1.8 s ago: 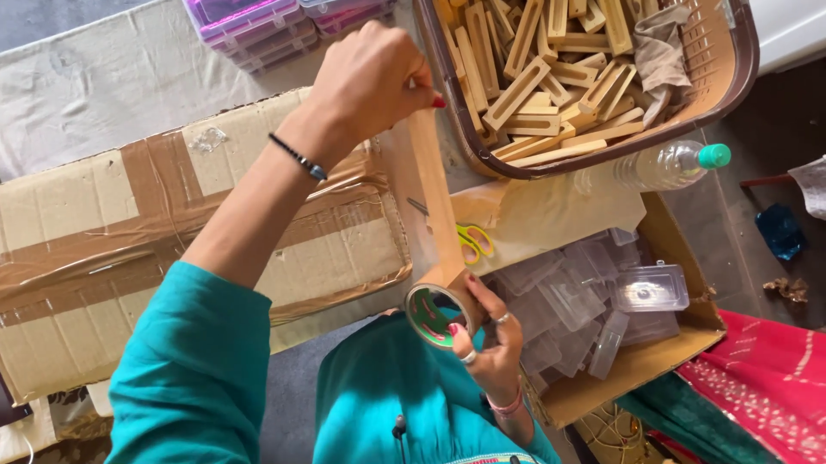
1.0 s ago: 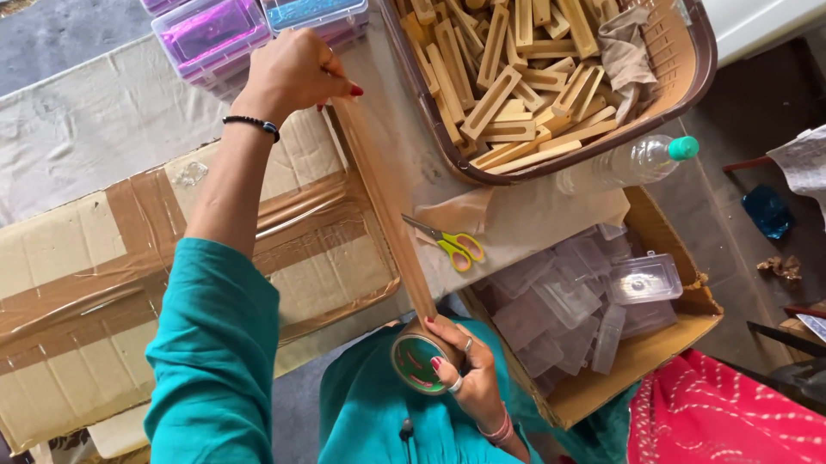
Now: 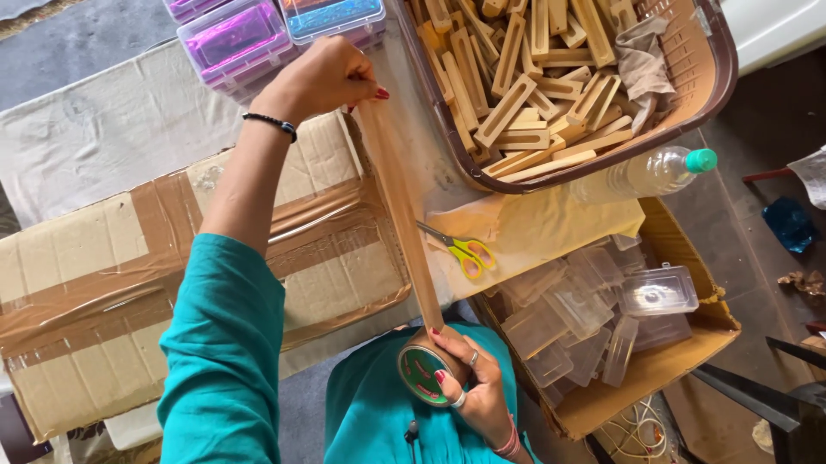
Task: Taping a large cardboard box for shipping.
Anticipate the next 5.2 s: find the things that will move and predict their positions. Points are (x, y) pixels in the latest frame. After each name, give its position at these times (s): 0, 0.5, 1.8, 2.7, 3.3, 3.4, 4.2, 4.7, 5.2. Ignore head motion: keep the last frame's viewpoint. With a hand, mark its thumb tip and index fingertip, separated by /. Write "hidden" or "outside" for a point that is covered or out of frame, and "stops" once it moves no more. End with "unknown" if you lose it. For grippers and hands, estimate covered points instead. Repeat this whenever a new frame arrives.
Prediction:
left hand: (376, 85)/(369, 89) (376, 104)/(368, 95) (372, 99)/(367, 90) (362, 100)/(353, 100) (357, 114)/(333, 103) (353, 113)/(329, 96) (380, 273)/(417, 234) (364, 167)/(370, 137) (419, 212)/(378, 182)

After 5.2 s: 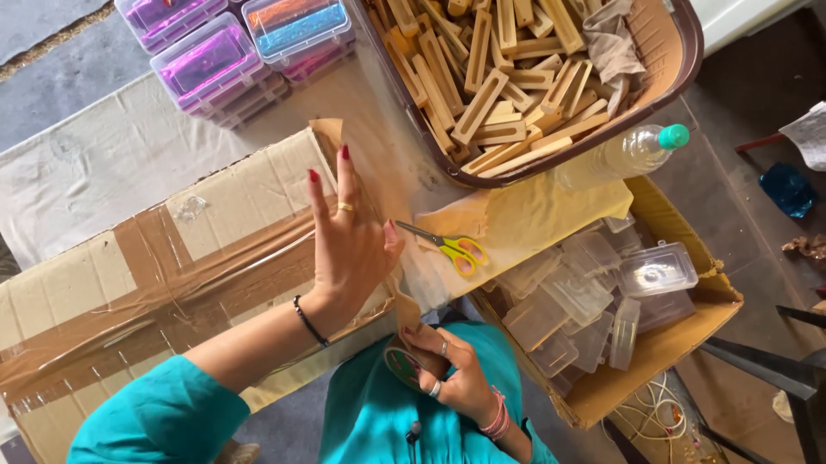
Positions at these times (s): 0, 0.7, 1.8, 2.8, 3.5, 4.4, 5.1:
brown packing tape roll: (414, 362) (418, 357) (438, 373) (399, 363) (345, 378) (334, 383) (327, 391)
yellow-handled scissors: (447, 245) (447, 245) (447, 245) (454, 247) (470, 245) (491, 311) (418, 336)
left hand: (389, 221)/(347, 194) (358, 136)/(309, 116) (405, 327)/(396, 330) (432, 371)/(423, 383) (375, 365)/(364, 387) (364, 363)/(359, 401) (361, 368)/(356, 406)
right hand: (418, 373)/(409, 334) (422, 369)/(414, 332) (443, 381)/(431, 333) (462, 268)/(468, 244) (485, 260)/(492, 252) (507, 342)/(492, 308) (428, 361)/(406, 331)

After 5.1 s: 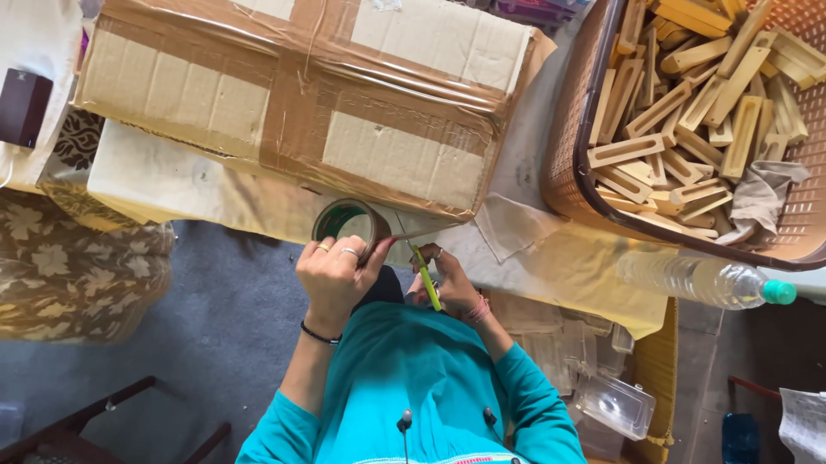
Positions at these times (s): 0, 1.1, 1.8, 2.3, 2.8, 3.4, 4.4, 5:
brown packing tape roll: (350, 231) (337, 229) (329, 293) (375, 235) (382, 235) (398, 244) (356, 206) (367, 199)
yellow-handled scissors: (425, 273) (417, 261) (497, 248) (510, 254) stops
left hand: (391, 240)/(361, 264) (380, 233)/(347, 261) (350, 287)/(337, 278) (431, 240)/(437, 213) (440, 235)/(434, 224) (440, 246)/(428, 233) (413, 209)/(386, 213) (446, 207)/(417, 131)
right hand: (414, 301)/(416, 262) (405, 277)/(413, 266) (500, 260)/(513, 240) (475, 273)/(480, 270) (465, 256)/(463, 247) (452, 247)/(438, 226) (445, 227)/(442, 226) (431, 229)/(426, 235)

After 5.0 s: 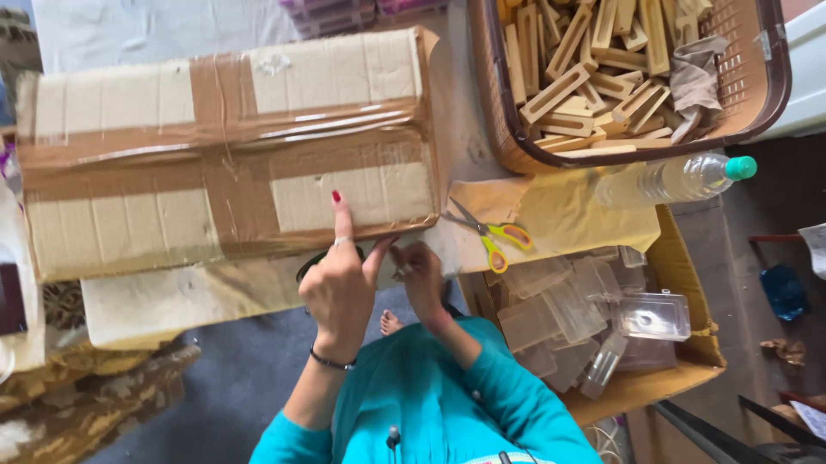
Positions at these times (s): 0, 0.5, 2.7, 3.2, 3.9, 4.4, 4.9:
brown packing tape roll: (320, 271) (338, 264) hidden (295, 337) (161, 290) (299, 271) (488, 287)
large taped cardboard box: (232, 155) (223, 162) (247, 176) (250, 186) (256, 183) (257, 170) (257, 170)
right hand: (399, 253)/(398, 259) (451, 267)/(449, 200) (453, 48)/(384, 70) (444, 73)/(395, 97) (462, 245)/(410, 228) (400, 284)/(375, 208) (509, 306)/(471, 244)

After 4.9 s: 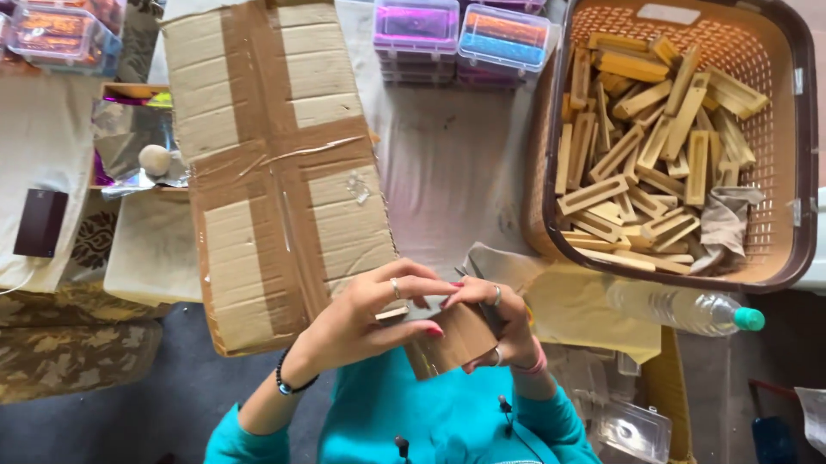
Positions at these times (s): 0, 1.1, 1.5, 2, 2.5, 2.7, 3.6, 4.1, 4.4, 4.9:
brown packing tape roll: (452, 342) (504, 341) (491, 358) (474, 345) (503, 276) (510, 247) (463, 300) (463, 323) (460, 332) (461, 330)
left hand: (431, 331)/(446, 285) (491, 346)/(510, 308) (475, 353)/(479, 338) (461, 331)/(459, 324) (491, 245)/(484, 236) (495, 188)/(481, 157) (442, 115)/(450, 82) (428, 122)/(439, 95) (426, 127)/(436, 100) (424, 129)/(433, 97)
right hand: (468, 368)/(456, 294) (522, 362)/(492, 304) (503, 370)/(475, 327) (493, 309)/(447, 295) (481, 297)/(516, 266) (490, 277)/(529, 253) (463, 327)/(482, 291) (463, 344)/(476, 307) (456, 349)/(465, 313) (454, 347)/(463, 312)

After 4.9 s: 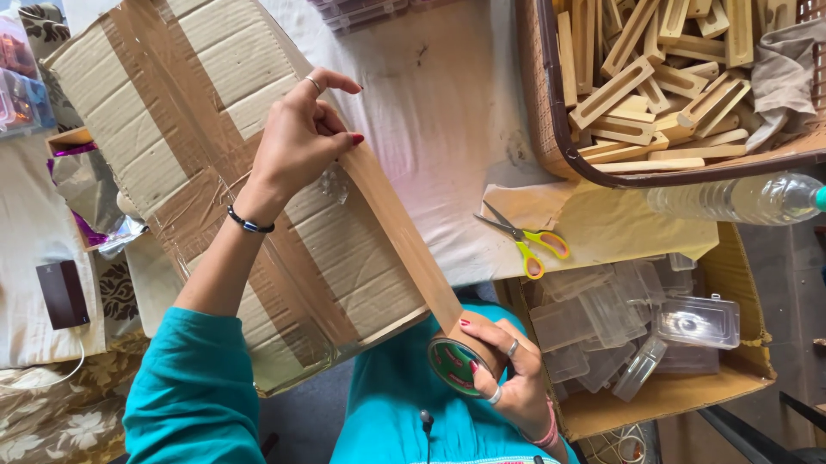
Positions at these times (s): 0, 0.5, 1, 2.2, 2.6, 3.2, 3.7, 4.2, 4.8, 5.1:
brown packing tape roll: (467, 357) (464, 358) (460, 359) (459, 362) (459, 361) (458, 359) (453, 371) (495, 362) (496, 364) (494, 357)
left hand: (356, 137)/(352, 94) (356, 138)/(351, 92) (357, 141)/(350, 92) (358, 140)/(340, 88) (356, 137)/(340, 86) (354, 141)/(338, 88) (352, 116)/(346, 98) (449, 227)/(416, 204) (442, 279)/(438, 263) (459, 177)/(458, 175)
right hand: (467, 370)/(466, 326) (466, 370)/(462, 328) (460, 374)/(457, 330) (464, 371)/(454, 331) (462, 370)/(454, 330) (460, 371)/(450, 330) (453, 382)/(446, 347) (502, 379)/(495, 338) (500, 383)/(497, 340) (494, 373)/(493, 336)

